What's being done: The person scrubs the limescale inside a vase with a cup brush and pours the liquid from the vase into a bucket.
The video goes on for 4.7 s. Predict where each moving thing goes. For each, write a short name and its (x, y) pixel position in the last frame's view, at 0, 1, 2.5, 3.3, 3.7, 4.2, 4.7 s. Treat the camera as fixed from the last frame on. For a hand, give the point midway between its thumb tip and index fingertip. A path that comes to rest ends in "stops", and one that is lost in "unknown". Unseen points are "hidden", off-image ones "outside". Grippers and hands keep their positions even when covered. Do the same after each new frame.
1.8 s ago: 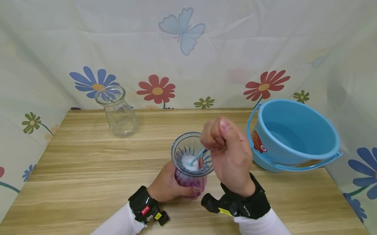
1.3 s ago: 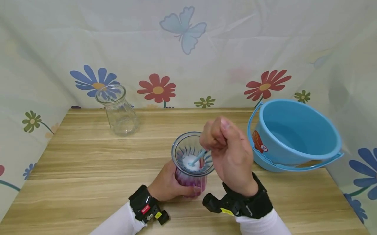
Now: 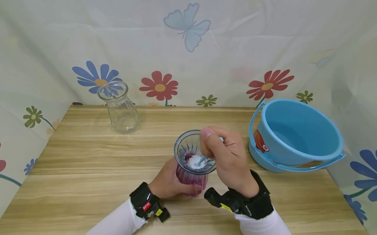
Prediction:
right hand: (212, 142) (226, 141) (210, 136) (232, 130) (232, 131) (222, 128) (216, 131)

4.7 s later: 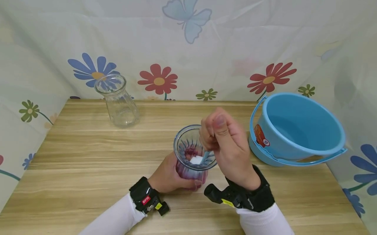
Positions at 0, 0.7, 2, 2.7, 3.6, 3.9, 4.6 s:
light blue cup brush with white sponge head: (207, 153) (205, 153) (206, 152) (203, 154) (210, 148) (206, 150) (199, 151)
right hand: (216, 126) (214, 127) (227, 124) (217, 128) (247, 123) (235, 124) (213, 127)

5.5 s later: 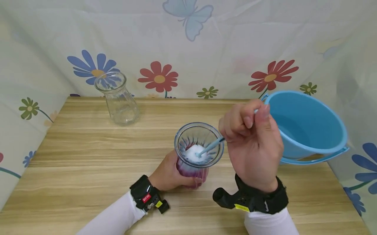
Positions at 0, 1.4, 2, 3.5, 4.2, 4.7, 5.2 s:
light blue cup brush with white sponge head: (213, 145) (199, 150) (209, 146) (201, 147) (211, 150) (204, 149) (202, 150)
right hand: (253, 119) (218, 125) (242, 122) (222, 126) (244, 140) (217, 137) (210, 138)

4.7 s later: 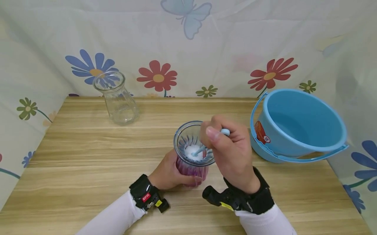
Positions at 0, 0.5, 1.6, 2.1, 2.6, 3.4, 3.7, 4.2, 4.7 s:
right hand: (216, 136) (209, 136) (231, 142) (213, 137) (204, 141) (231, 141) (231, 143) (219, 135) (204, 136)

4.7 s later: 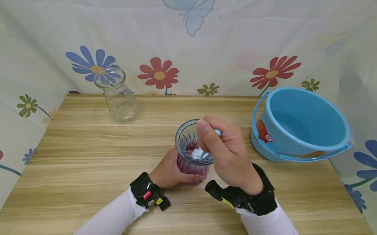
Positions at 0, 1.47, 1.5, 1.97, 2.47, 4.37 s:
right hand: (207, 136) (222, 147) (222, 147) (211, 140) (203, 139) (222, 124)

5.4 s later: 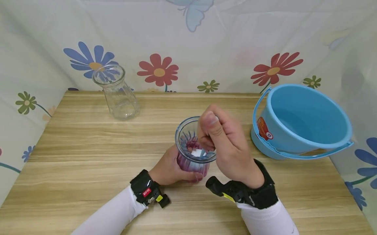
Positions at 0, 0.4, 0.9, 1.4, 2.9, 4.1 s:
light blue cup brush with white sponge head: (204, 149) (203, 150) (211, 144) (214, 142) (209, 144) (216, 140)
right hand: (209, 126) (211, 125) (235, 119) (253, 119) (236, 114) (265, 115)

